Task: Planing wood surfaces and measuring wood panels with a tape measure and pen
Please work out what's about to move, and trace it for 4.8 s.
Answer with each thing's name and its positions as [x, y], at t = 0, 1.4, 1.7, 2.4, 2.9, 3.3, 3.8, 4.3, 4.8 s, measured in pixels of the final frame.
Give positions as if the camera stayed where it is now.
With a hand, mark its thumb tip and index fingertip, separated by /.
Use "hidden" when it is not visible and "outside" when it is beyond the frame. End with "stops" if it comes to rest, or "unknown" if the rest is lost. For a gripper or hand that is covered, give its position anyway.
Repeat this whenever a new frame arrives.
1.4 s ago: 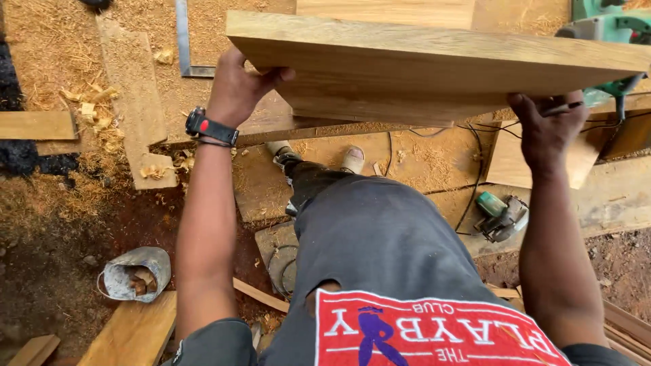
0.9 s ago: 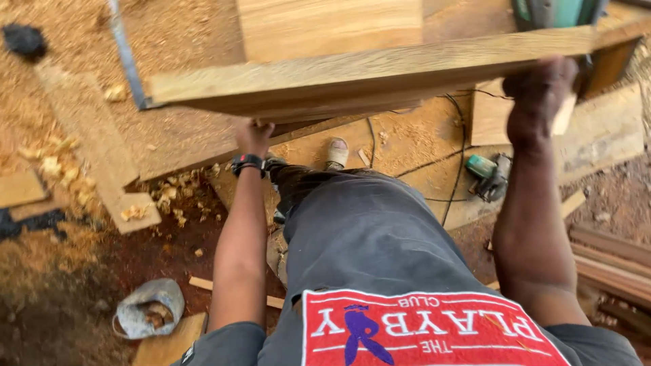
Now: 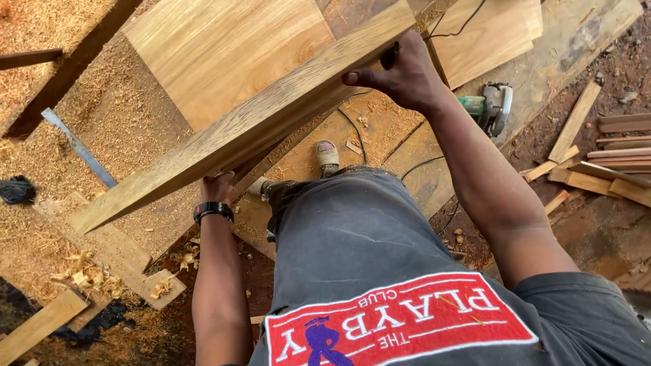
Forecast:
square wood panel with darker grain: [259, 124] [236, 132] [233, 144] [228, 150] [230, 147] [232, 148] [230, 154] [233, 148] [265, 141]
white pen with black ends: [397, 47] [401, 49] [400, 51] [404, 60] [407, 58] [412, 55] [423, 58] [408, 64] [410, 65]
left hand: [234, 170]/[223, 172] [225, 174]/[214, 165] [222, 170]/[217, 171] [222, 171]/[208, 166] [224, 172]/[208, 170] [226, 175]/[222, 175] [225, 178]/[217, 178] [227, 177]/[220, 171] [225, 174]/[214, 171]
right hand: [344, 79]/[354, 47] [352, 79]/[360, 34] [364, 78]/[361, 45] [379, 73]/[368, 54] [379, 70]/[370, 52] [378, 70]/[371, 44] [378, 76]/[379, 48] [374, 70]/[369, 50] [375, 63]/[368, 44]

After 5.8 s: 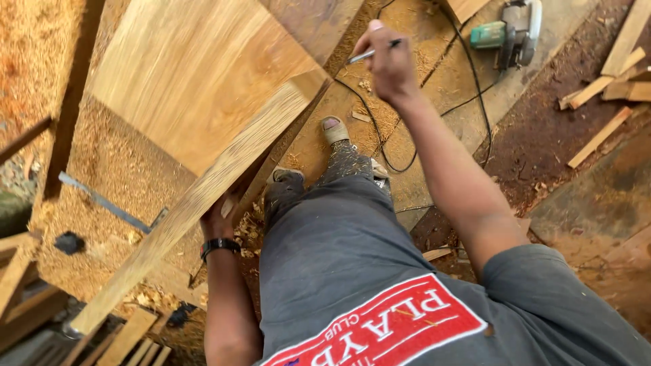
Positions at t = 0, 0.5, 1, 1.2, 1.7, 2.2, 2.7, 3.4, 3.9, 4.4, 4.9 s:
square wood panel with darker grain: [209, 191] [204, 190] [204, 190] [212, 182] [173, 192] [176, 230] [153, 288] [144, 242] [140, 248] stops
white pen with black ends: [372, 52] [340, 76] [347, 63] [329, 70] [263, 131] [194, 169] [140, 226] [170, 182] [210, 170] [262, 173] [161, 231]
black tape measure with green tape: [69, 243] [69, 243] [69, 243] [69, 243] [69, 243] [69, 243] [69, 243] [69, 243] [65, 233] [31, 254] [177, 262]
left hand: [231, 200]/[222, 192] [224, 191]/[219, 195] [224, 191]/[205, 205] [213, 206]/[189, 203] [163, 276]/[170, 271] [189, 298]/[215, 287] [170, 337]/[196, 322] [164, 275]/[166, 281] [69, 222]/[44, 221] [32, 241]/[19, 253] [157, 257]/[172, 248]
right hand: [370, 25]/[353, 53] [327, 65]/[330, 84] [335, 58]/[326, 59] [326, 63]/[302, 61] [250, 128]/[243, 117] [178, 173]/[173, 164] [140, 238]/[143, 226] [157, 188]/[159, 176] [196, 168]/[196, 159] [250, 171]/[257, 167] [160, 245]/[171, 238]

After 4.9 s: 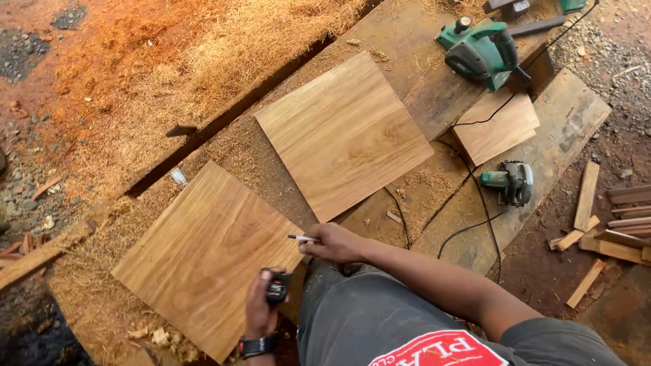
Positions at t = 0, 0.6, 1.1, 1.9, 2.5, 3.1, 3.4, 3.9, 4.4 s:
white pen with black ends: [303, 239] [290, 280] [332, 221] [263, 315] [246, 357] [251, 360] [248, 360] [243, 362] [243, 362]
black tape measure with green tape: [277, 288] [285, 328] outside outside outside outside outside outside outside
left hand: [265, 275]/[278, 271] [299, 325]/[283, 308] outside outside outside/[229, 365] outside outside outside outside
right hand: [301, 250]/[304, 250] [295, 303]/[302, 300] [321, 236]/[322, 233] [248, 319]/[250, 324] outside/[233, 363] outside/[236, 362] outside/[232, 364] outside outside

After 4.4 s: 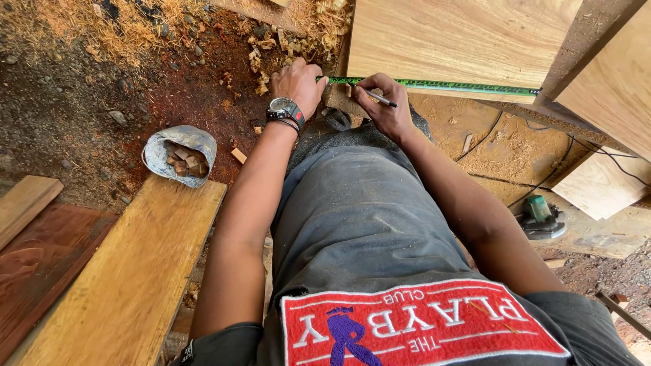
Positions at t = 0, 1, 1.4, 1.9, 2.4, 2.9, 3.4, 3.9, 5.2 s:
square wood panel with lighter grain: [618, 86] [618, 86] [618, 86] [618, 86] [618, 86] [618, 86] outside outside outside
white pen with black ends: [374, 96] [372, 92] [373, 92] [446, 101] [581, 189] [591, 174] [599, 162] outside [588, 227]
black tape measure with green tape: [307, 80] [308, 78] [307, 77] [313, 74] [416, 62] [560, 73] outside outside [536, 84]
left hand: [327, 80]/[319, 77] [327, 77]/[318, 75] [326, 77]/[318, 74] [333, 75]/[325, 73] [436, 70]/[428, 69] [588, 60]/[577, 60] outside [617, 1]/[596, 2] [547, 95]/[535, 88]
right hand: [354, 88]/[358, 91] [353, 86]/[356, 88] [353, 85]/[356, 88] [433, 81]/[437, 74] [602, 170]/[592, 163] [625, 159]/[607, 160] [615, 148]/[599, 152] outside [598, 215]/[588, 217]

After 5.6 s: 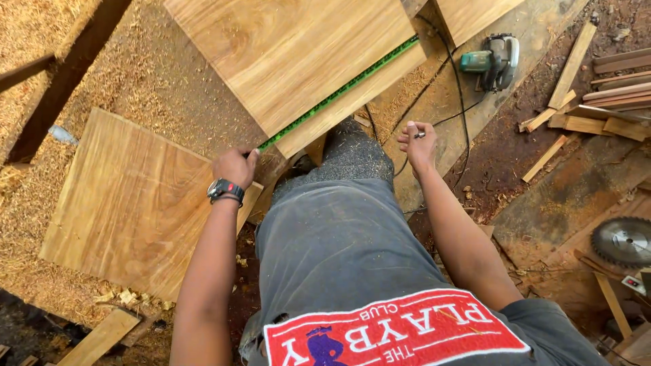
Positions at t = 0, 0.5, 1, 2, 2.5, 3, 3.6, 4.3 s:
white pen with black ends: [418, 135] [392, 128] [308, 135] [296, 143] stops
left hand: [256, 152]/[253, 153] [263, 149]/[258, 150] [265, 148]/[260, 149] [264, 150]/[259, 151] [264, 151]/[259, 151] [267, 145]/[266, 149] stops
right hand: [410, 121]/[411, 123] [392, 109]/[369, 114] [290, 137]/[291, 131] [279, 144]/[281, 142] stops

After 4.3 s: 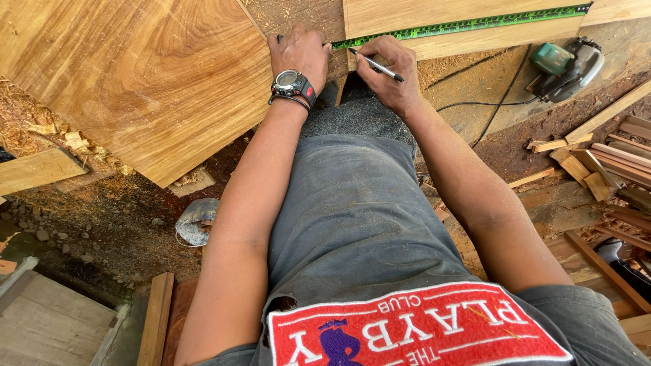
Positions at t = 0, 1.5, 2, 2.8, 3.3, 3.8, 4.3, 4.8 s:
square wood panel with lighter grain: [458, 15] [458, 15] [458, 15] [458, 15] [456, 14] outside outside outside
white pen with black ends: [376, 65] [379, 63] [379, 61] [426, 58] [535, 30] outside [330, 58] outside
black tape measure with green tape: [302, 46] [303, 46] [303, 44] [301, 44] [305, 82] [303, 105] [305, 89] outside
left hand: [330, 45]/[318, 48] [331, 44]/[319, 46] [331, 43]/[318, 46] [328, 44]/[315, 47] [319, 83]/[313, 77] [319, 111]/[305, 97] [321, 89]/[309, 77] outside
right hand: [357, 55]/[359, 56] [358, 54]/[360, 55] [359, 53]/[361, 54] [413, 27]/[407, 14] [526, 7]/[520, 12] outside [324, 72]/[322, 63] outside

